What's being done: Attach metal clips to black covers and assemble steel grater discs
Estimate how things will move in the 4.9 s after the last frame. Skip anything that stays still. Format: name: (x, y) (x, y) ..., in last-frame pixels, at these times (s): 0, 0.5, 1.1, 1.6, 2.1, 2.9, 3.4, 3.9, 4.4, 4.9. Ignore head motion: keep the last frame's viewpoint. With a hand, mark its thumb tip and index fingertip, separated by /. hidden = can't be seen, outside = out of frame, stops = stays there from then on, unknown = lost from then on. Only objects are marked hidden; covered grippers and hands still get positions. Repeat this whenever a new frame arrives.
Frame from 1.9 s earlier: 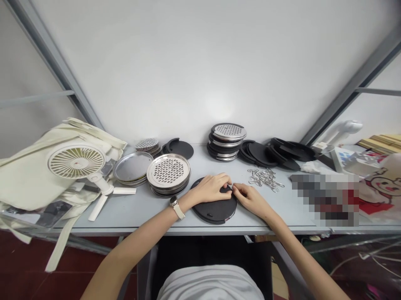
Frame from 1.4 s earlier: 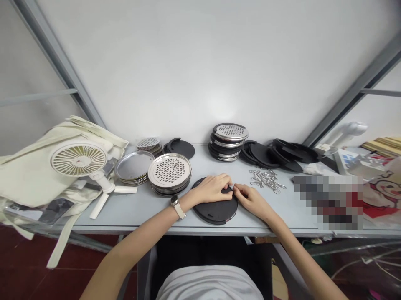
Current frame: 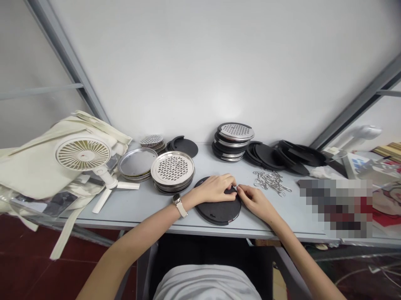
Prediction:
left hand: (236, 195)/(233, 189) (235, 195)/(233, 190) (238, 195)/(233, 189) (236, 194)/(231, 189) (236, 194)/(230, 191) (235, 194)/(230, 190) (236, 193)/(231, 190) (235, 194)/(231, 190) (234, 190)/(233, 185) (234, 192)/(240, 183)

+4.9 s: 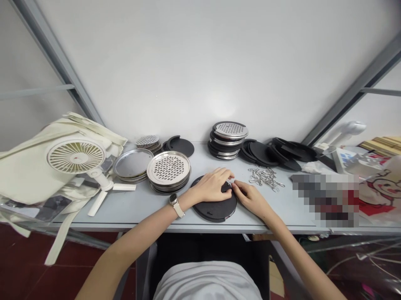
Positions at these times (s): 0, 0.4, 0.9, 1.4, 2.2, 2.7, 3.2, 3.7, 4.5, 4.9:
right hand: (232, 186)/(237, 195) (234, 187)/(237, 195) (233, 187)/(238, 196) (232, 186)/(237, 195) (232, 186)/(233, 194) (232, 187)/(233, 195) (232, 186)/(235, 194) (232, 185)/(232, 193) (231, 186)/(228, 190) (232, 186)/(232, 193)

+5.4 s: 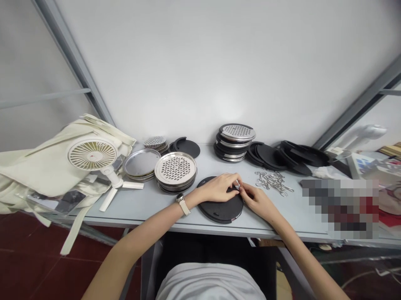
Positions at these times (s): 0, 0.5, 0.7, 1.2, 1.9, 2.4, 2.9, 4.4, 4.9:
right hand: (238, 188)/(237, 194) (238, 188)/(234, 193) (238, 188)/(235, 193) (239, 188)/(243, 197) (240, 187)/(239, 195) (240, 188)/(236, 192) (239, 188)/(239, 197) (239, 190)/(241, 198) (239, 190)/(244, 199)

